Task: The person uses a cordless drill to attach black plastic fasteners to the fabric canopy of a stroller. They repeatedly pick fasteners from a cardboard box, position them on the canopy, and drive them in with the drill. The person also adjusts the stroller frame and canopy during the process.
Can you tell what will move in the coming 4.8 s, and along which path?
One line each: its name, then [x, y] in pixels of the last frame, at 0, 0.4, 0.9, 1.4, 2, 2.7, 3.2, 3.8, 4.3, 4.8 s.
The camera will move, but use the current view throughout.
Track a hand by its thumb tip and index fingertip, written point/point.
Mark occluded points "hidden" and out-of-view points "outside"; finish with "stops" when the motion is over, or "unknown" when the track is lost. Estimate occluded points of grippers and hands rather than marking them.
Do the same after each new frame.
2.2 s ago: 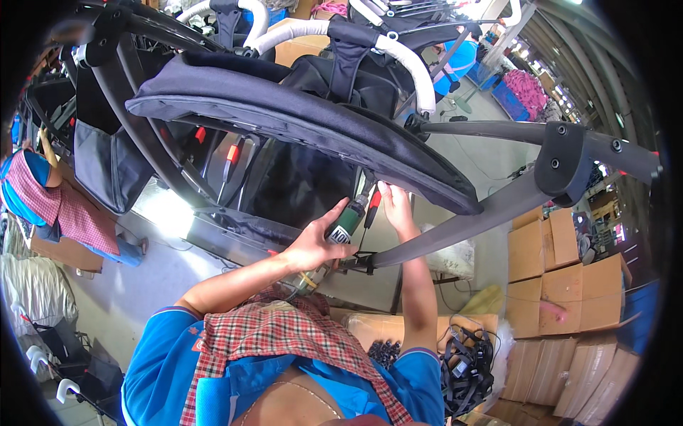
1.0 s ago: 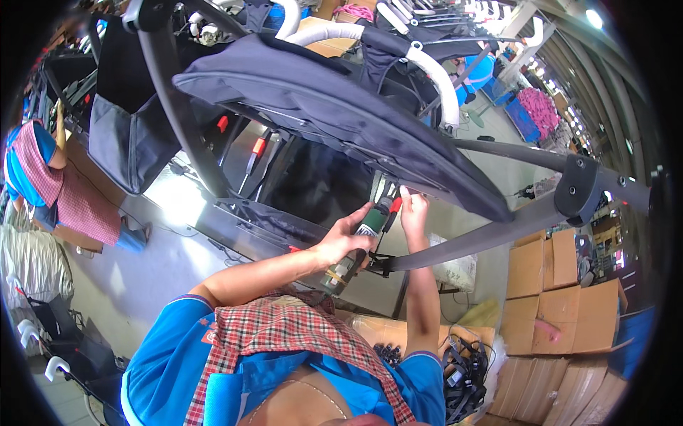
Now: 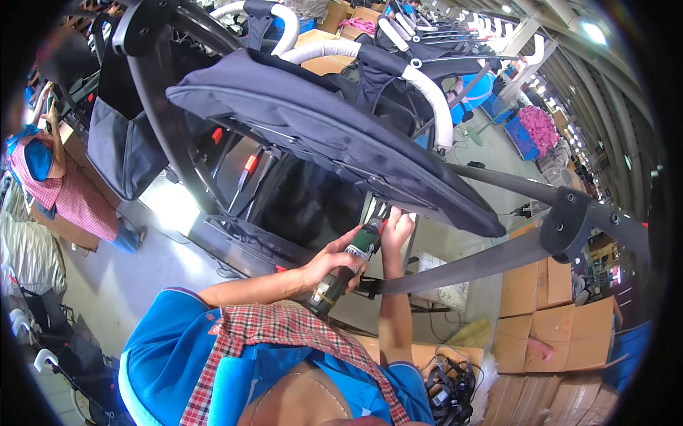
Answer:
green electric drill: [351, 259] [207, 251] hidden hidden [202, 222] [300, 372] [322, 410] [310, 411] [314, 410] [332, 413]
black stroller with canopy: [331, 170] [316, 173] [333, 179] [335, 179] [329, 212] [327, 203] stops
small black plastic fastener: hidden hidden hidden hidden hidden hidden hidden hidden [361, 413] [405, 395]
left hand: [359, 262]/[366, 228] [199, 292]/[224, 201] [219, 182]/[220, 159] [276, 164]/[269, 174] [233, 188]/[242, 197] [308, 386]/[321, 364] [320, 425]/[344, 398] [304, 425]/[335, 407] outside/[339, 402] outside/[360, 393]
right hand: [393, 206]/[393, 202] [370, 238]/[375, 230] [408, 223]/[398, 221] [402, 217]/[395, 222] [411, 272]/[401, 273] [366, 417]/[366, 416] [367, 415]/[369, 410] [351, 419]/[345, 416] [363, 416]/[365, 412] [405, 399]/[411, 395]

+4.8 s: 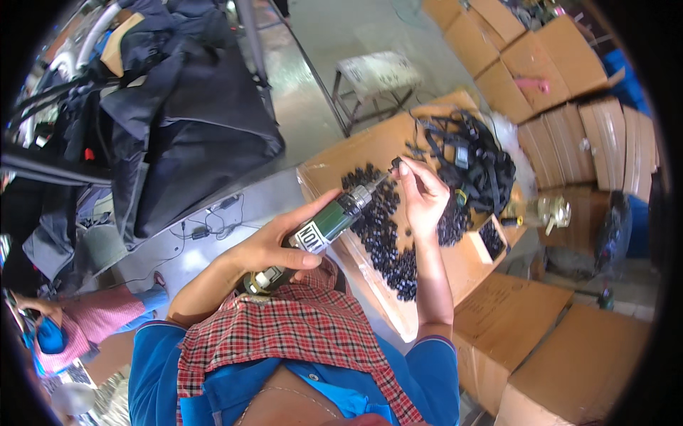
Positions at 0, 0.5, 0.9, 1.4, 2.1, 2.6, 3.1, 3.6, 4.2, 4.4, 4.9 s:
green electric drill: [312, 236] [159, 261] [82, 273] [62, 243] [40, 184] [37, 184] [120, 217] [186, 269] [207, 258] [208, 271] [158, 244]
black stroller with canopy: [171, 96] [171, 96] [182, 89] [55, 135] [83, 106] [104, 87] [149, 83] [201, 63] [117, 140] [94, 166] [61, 208]
small black plastic fastener: [396, 163] [184, 123] [66, 179] [42, 164] hidden hidden hidden hidden hidden hidden hidden
left hand: [319, 268]/[334, 194] [152, 309]/[181, 184] [87, 313]/[79, 225] [61, 279]/[63, 196] [39, 212]/[40, 141] [26, 207]/[43, 131] [104, 213]/[112, 190] [172, 254]/[185, 255] [195, 245]/[200, 242] [192, 258]/[198, 253] [149, 231]/[161, 216]
right hand: [401, 168]/[402, 158] [226, 131]/[210, 87] [189, 68]/[204, 56] unknown

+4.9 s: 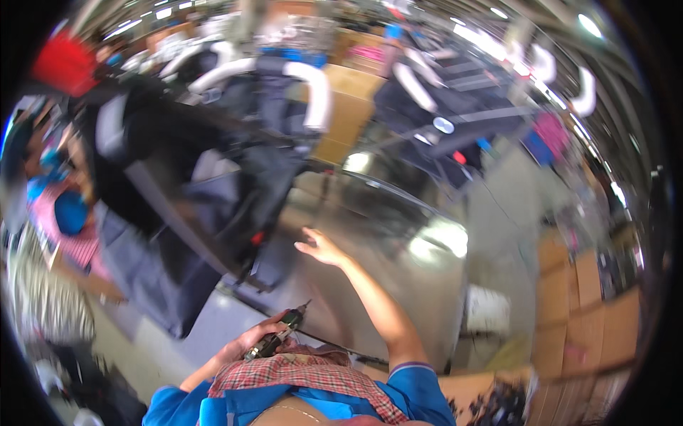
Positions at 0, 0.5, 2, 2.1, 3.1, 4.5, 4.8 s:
green electric drill: [274, 337] [314, 316] [319, 283] [319, 296] [296, 286] outside outside
black stroller with canopy: [438, 122] [459, 128] [467, 307] [475, 314] [423, 277] [433, 294] [433, 294]
left hand: [284, 327]/[292, 314] [321, 308]/[315, 306] [361, 255]/[357, 262] [361, 267]/[361, 270] [351, 252]/[346, 260] outside/[406, 417] outside/[415, 424]
right hand: [296, 246]/[303, 228] [502, 164]/[502, 171] [538, 331]/[511, 322] [537, 335]/[512, 328] [472, 272]/[461, 274] outside outside

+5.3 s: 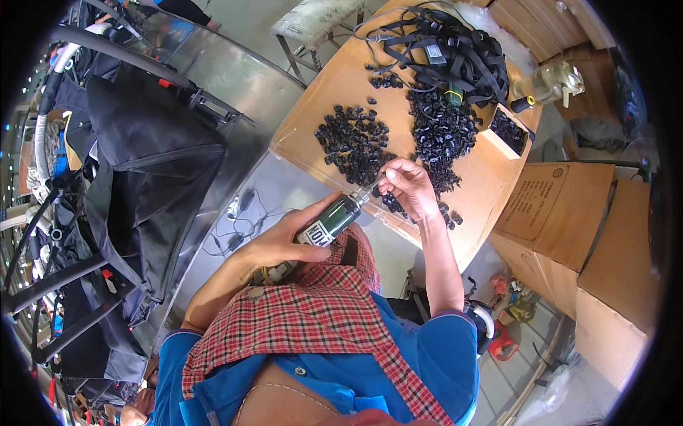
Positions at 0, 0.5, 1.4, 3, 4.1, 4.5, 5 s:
green electric drill: [317, 233] [315, 241] [267, 242] [98, 322] [67, 308] [66, 306] [64, 314]
black stroller with canopy: [123, 160] [123, 160] [123, 160] [63, 216] [69, 222] [74, 212] [76, 203]
small black plastic fastener: hidden hidden [346, 104] [52, 276] [18, 283] [15, 281] hidden
left hand: [329, 258]/[338, 200] [324, 262]/[339, 206] [275, 277]/[284, 183] [107, 349]/[85, 286] [77, 332]/[48, 277] [75, 325]/[45, 278] [65, 335]/[42, 276]
right hand: [391, 172]/[386, 167] [380, 191]/[377, 192] [352, 102]/[347, 96] unknown

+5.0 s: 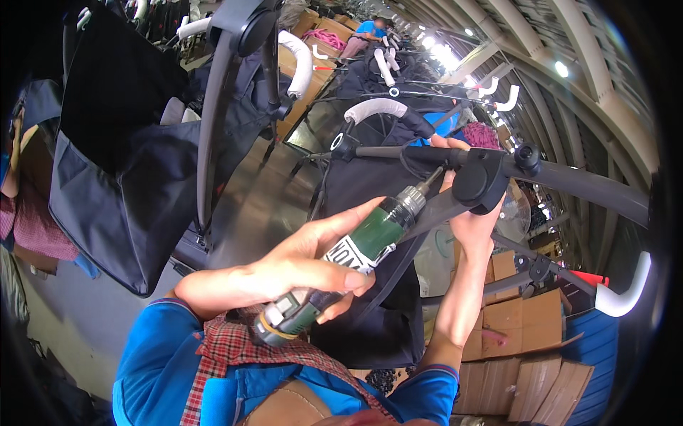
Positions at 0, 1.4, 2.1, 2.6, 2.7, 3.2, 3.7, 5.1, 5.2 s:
green electric drill: [349, 256] [398, 423] [384, 420] outside outside outside outside [408, 418] [400, 415]
black stroller with canopy: [374, 224] [367, 247] stops
left hand: [360, 285]/[385, 206] outside/[404, 409] outside/[388, 405] outside/[382, 422] outside/[382, 424] outside/[381, 425] outside/[377, 423] outside/[422, 398] outside/[418, 391]

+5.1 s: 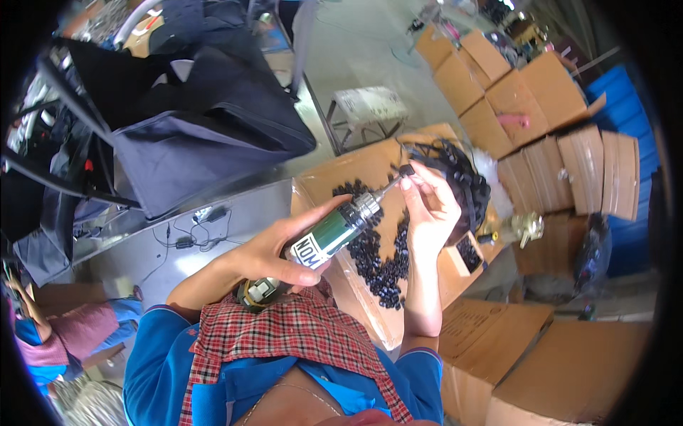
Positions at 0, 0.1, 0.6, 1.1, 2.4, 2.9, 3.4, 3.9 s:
green electric drill: [314, 245] [279, 243] [60, 215] [71, 145] [73, 135] [83, 142] [177, 255] [184, 260]
black stroller with canopy: [192, 91] [192, 91] [192, 91] [169, 74] [134, 79] [130, 77] [228, 79] [115, 127]
small black plastic fastener: [406, 170] [379, 152] [54, 110] [69, 64] [68, 59] hidden hidden hidden
left hand: [319, 283]/[346, 201] [283, 286]/[310, 191] [60, 263]/[73, 157] [65, 160]/[82, 100] [61, 128]/[86, 87] [69, 147]/[94, 112] [167, 233]/[180, 242] [175, 239]/[185, 240]
right hand: [402, 182]/[413, 163] [377, 167]/[385, 145] [82, 57]/[92, 14] [102, 36]/[92, 29] [107, 36]/[96, 28] [118, 39]/[115, 23] [295, 64]/[289, 63] [165, 105]/[160, 114]

